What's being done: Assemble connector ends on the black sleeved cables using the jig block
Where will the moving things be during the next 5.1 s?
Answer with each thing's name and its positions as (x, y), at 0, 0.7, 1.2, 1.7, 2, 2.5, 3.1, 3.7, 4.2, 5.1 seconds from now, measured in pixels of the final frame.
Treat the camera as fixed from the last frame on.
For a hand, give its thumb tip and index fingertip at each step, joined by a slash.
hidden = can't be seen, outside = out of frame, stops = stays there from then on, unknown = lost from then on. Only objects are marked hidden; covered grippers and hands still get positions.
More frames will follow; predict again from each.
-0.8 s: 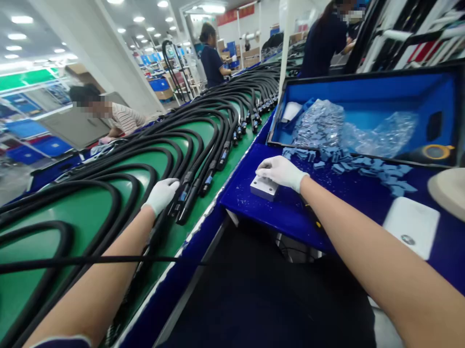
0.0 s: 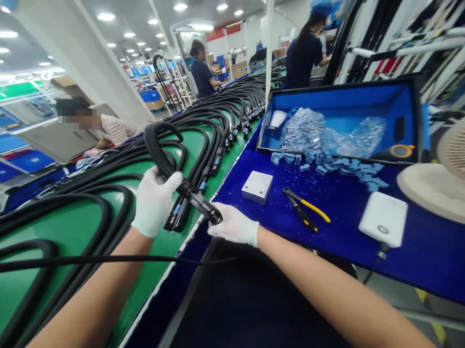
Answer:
black corrugated hose with connector end: (160, 159) (199, 191) (203, 186) (207, 187) (210, 183) (214, 182) (217, 178) (211, 200) (199, 158) (239, 120)
yellow and black cutting pliers: (304, 207) (293, 199) (270, 196) (272, 200) (276, 200) (275, 194) (314, 206) stops
left hand: (182, 179)/(176, 170) (249, 189)/(250, 182) (255, 183)/(254, 178) (259, 189)/(258, 185) (261, 187)/(261, 181) (271, 175)/(270, 171) (274, 187)/(280, 179) (271, 212)/(279, 177) (225, 166)/(230, 170) (255, 150)/(253, 151)
right hand: (211, 234)/(205, 219) (299, 212)/(299, 209) (278, 213)/(255, 193) (280, 213)/(267, 209) (282, 213)/(269, 208) (280, 207)/(277, 205) (283, 211)/(284, 193) (278, 222)/(274, 194) (282, 189)/(278, 183) (269, 175)/(267, 171)

